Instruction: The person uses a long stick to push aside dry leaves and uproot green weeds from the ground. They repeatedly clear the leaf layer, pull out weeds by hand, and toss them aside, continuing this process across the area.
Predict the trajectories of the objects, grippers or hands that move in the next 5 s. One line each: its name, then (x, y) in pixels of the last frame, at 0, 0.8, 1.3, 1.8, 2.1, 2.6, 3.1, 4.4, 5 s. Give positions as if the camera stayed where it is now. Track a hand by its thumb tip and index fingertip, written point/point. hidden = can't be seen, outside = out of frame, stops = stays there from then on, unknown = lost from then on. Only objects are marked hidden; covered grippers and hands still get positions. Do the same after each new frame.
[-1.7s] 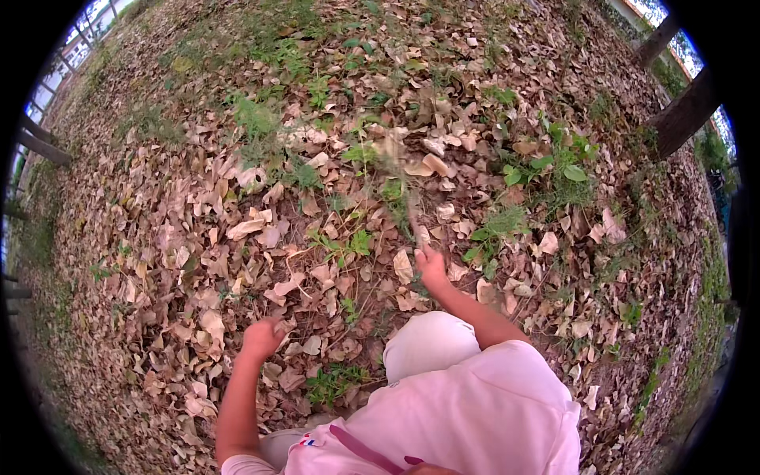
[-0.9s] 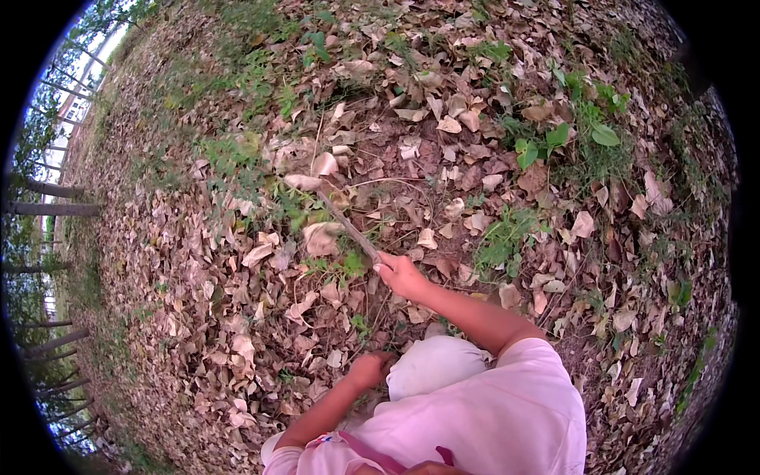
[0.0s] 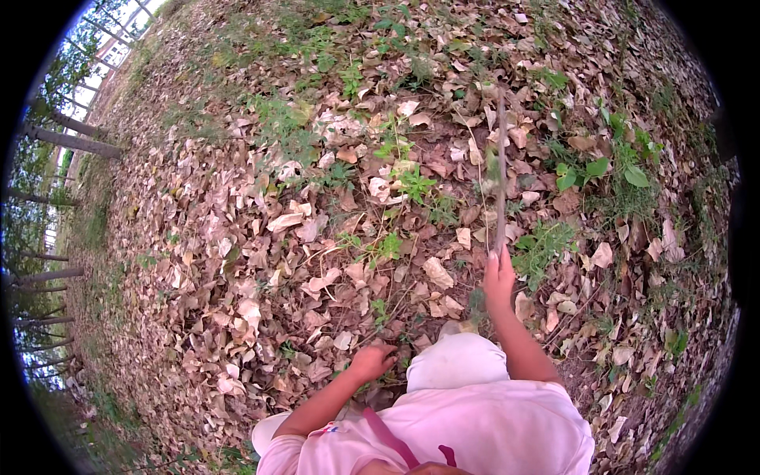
long thin gray-brown stick: (501, 172) (387, 129) (336, 263) (352, 246) (377, 169) (212, 350) (220, 241) (250, 236) (268, 200)
pile of dry brown leaves: hidden hidden hidden hidden hidden (227, 275) (227, 275) (229, 232) (231, 251)
left hand: (394, 361)/(395, 349) (386, 355)/(386, 343) (379, 351)/(380, 339) (354, 353)/(354, 338) (328, 365)/(325, 348) (349, 387)/(349, 376) (318, 364)/(322, 350) (271, 331)/(271, 326) (306, 312)/(304, 313)
right hand: (492, 256)/(497, 241) (407, 190)/(408, 172) (397, 295)/(386, 272) (400, 292)/(394, 273) (408, 215)/(408, 193) (251, 354)/(246, 337) (253, 252)/(248, 234) (287, 254)/(280, 243) (286, 220)/(285, 208)

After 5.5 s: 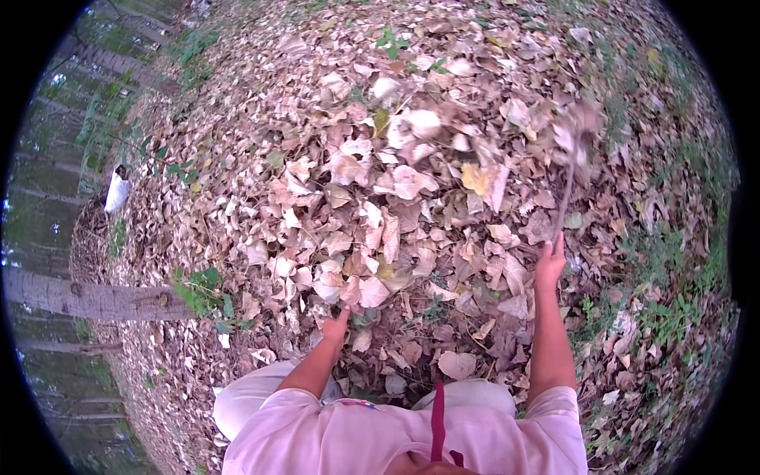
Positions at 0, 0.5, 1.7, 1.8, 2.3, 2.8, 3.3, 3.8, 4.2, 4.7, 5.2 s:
long thin gray-brown stick: (569, 184) (425, 181) (411, 227) (424, 230) (490, 275) (324, 229) (408, 240) (435, 240) (445, 239) (452, 238) (445, 234)
short thick tan stick: hidden (546, 255) (512, 263) (544, 269) (614, 289) (572, 244) (633, 376) (640, 289) (594, 298) (631, 336) (644, 286)
pile of dry brown leaves: (386, 190) (376, 177) (412, 189) (412, 189) (412, 189) (352, 187) (518, 244) stops
left hand: (349, 306)/(346, 315) (343, 183)/(354, 193) (409, 294)/(408, 288) (415, 291)/(413, 287) (433, 324)/(438, 318) (316, 258)/(314, 265) (404, 269)/(396, 281) (425, 280)/(417, 286) (418, 287)/(409, 295) (422, 293)/(414, 299) (425, 288)/(417, 295)
right hand: (542, 243)/(552, 229) (421, 224)/(421, 217) (527, 291)/(531, 284) (537, 299)/(538, 296) (590, 301)/(591, 297) (541, 282)/(549, 270) (607, 382)/(610, 377) (609, 325)/(622, 317) (574, 320)/(578, 312) (610, 339)/(608, 333) (603, 314)/(611, 308)

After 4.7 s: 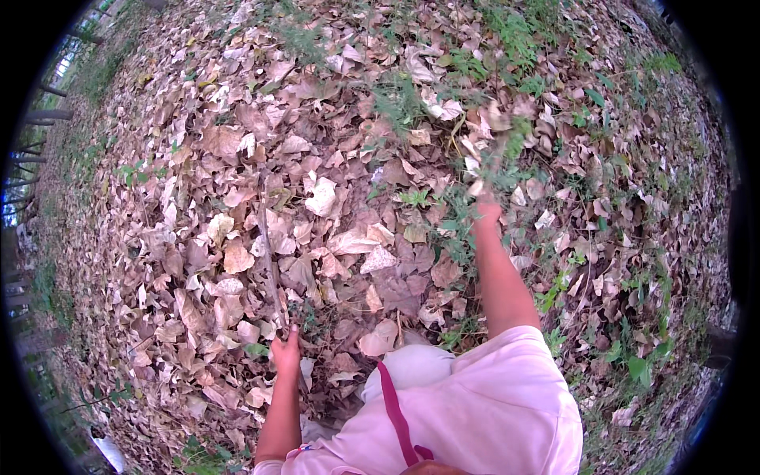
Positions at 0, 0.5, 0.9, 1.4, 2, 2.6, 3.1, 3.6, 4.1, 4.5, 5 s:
long thin gray-brown stick: (271, 271) (264, 274) (273, 275) (377, 302) (192, 343) (299, 322) (332, 319) (180, 332) (196, 291) (166, 278) (183, 263)
short thick tan stick: (494, 166) (445, 128) (398, 177) (406, 200) (333, 167) (235, 288) (354, 196) (339, 182) (290, 178) (277, 157) (262, 132)
pile of dry brown leaves: (190, 285) (190, 285) (190, 285) (190, 285) (180, 302) (192, 311) (197, 305) (172, 298) stops
left hand: (294, 326)/(296, 335) (291, 322)/(292, 331) (297, 326)/(298, 331) (355, 341)/(346, 336) (217, 360)/(220, 365) (312, 367)/(311, 370) (323, 343)/(315, 349) (194, 351)/(192, 360) (202, 293)/(215, 289) (170, 283)/(181, 276) (190, 275)/(204, 271)
right hand: (479, 188)/(473, 187) (436, 187)/(440, 173) (393, 219)/(393, 209) (407, 252)/(415, 239) (348, 222)/(350, 205) (266, 284)/(256, 271) (380, 231)/(378, 219) (374, 223)/(370, 213) (311, 210)/(308, 209) (231, 274)/(232, 270) (282, 157)/(289, 145)

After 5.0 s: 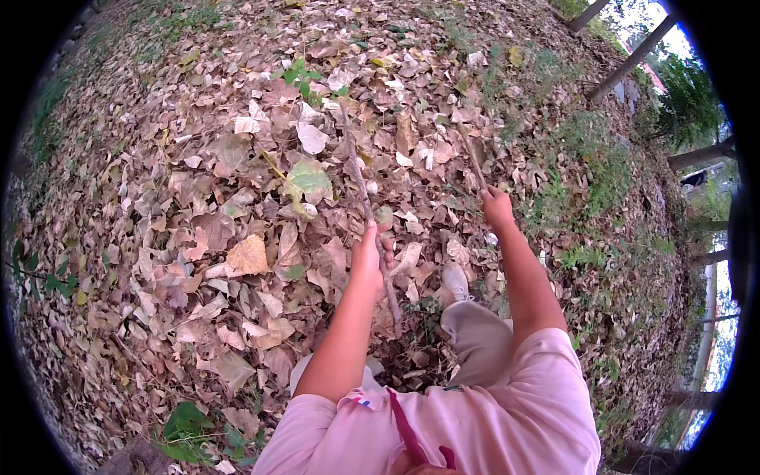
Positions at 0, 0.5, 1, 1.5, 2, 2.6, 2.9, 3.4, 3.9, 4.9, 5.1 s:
long thin gray-brown stick: (366, 208) (396, 235) (413, 179) (353, 204) (318, 213) (400, 212) (332, 213) (223, 257) (317, 196) (329, 235) (258, 256)
short thick tan stick: (475, 164) (480, 162) (353, 177) (480, 149) (370, 181) (441, 161) (367, 185) (363, 147) (436, 148) (401, 191) (407, 146)
pile of dry brown leaves: (267, 226) (267, 226) (319, 163) (308, 185) (311, 160) (304, 167) (313, 152) (208, 189) (282, 173) (294, 171) (236, 204)
left hand: (372, 224)/(388, 230) (387, 265)/(372, 276) (405, 217)/(390, 228) (355, 230)/(343, 251) (329, 239)/(331, 257) (391, 229)/(377, 244) (335, 233)/(320, 249) (241, 267)/(241, 289) (326, 240)/(335, 253) (328, 259)/(312, 271) (274, 279)/(265, 295)
right hand: (483, 192)/(484, 187) (479, 187)/(480, 186) (383, 204)/(376, 194) (472, 171)/(472, 168) (385, 200)/(381, 191) (449, 182)/(447, 184) (387, 203)/(382, 196) (397, 171)/(387, 164) (432, 174)/(429, 180) (416, 206)/(411, 197) (424, 176)/(421, 166)

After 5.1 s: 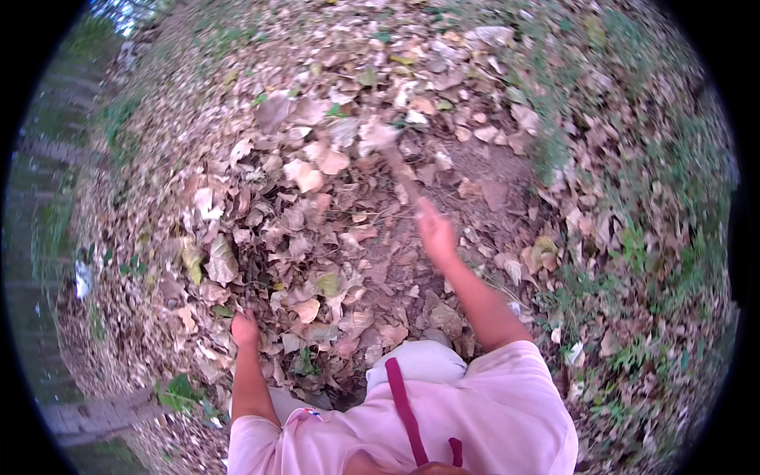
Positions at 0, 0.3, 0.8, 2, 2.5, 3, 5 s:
long thin gray-brown stick: (243, 285) (249, 282) (240, 282) (234, 275) (205, 238) (244, 191) (348, 188)
short thick tan stick: (405, 178) (467, 157) (271, 230) (275, 223) (308, 178) (359, 179) (541, 97)
pile of dry brown leaves: (243, 232) (232, 231) (219, 229) (228, 218) (212, 204) (240, 214) (240, 214)
left hand: (251, 307)/(246, 316) (255, 302)/(258, 316) (246, 289)/(260, 297) (240, 300)/(234, 309) (208, 255)/(216, 271) (250, 209)/(265, 219) (347, 223)/(353, 235)
right hand: (424, 219)/(427, 204) (467, 181)/(465, 177) (294, 236)/(290, 225) (301, 245)/(297, 234) (333, 212)/(333, 198) (372, 216)/(375, 216) (540, 119)/(541, 118)

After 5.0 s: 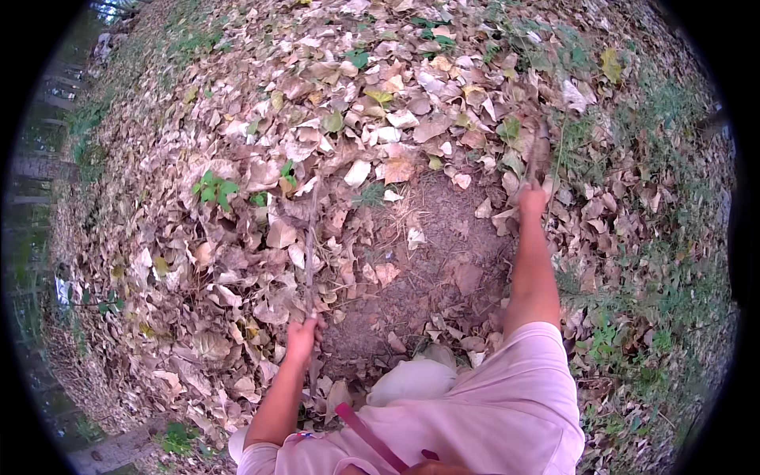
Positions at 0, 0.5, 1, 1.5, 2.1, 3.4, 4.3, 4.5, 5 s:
long thin gray-brown stick: (310, 273) (279, 252) (279, 263) (366, 248) (240, 263) (230, 225) (324, 118) (407, 138) (465, 203)
short thick tan stick: (533, 154) (358, 150) (346, 173) (469, 133) (483, 154) (537, 188) (553, 262) (561, 257) (490, 180)
pile of dry brown leaves: (214, 273) (214, 273) (214, 273) (214, 273) (232, 220) (256, 182) (365, 114) stops
left hand: (311, 313)/(318, 324) (293, 290)/(308, 305) (289, 302)/(306, 315) (357, 275)/(352, 292) (243, 276)/(240, 295) (229, 241)/(224, 249) (305, 165)/(307, 185) (400, 182)/(394, 194) (470, 205)/(478, 216)
right hand: (528, 183)/(529, 178) (391, 192)/(388, 178) (365, 193)/(364, 190) (472, 173)/(477, 166) (496, 186)/(500, 193) (541, 213)/(550, 212) (542, 303)/(543, 310) (551, 298)/(552, 305) (471, 249)/(460, 258)

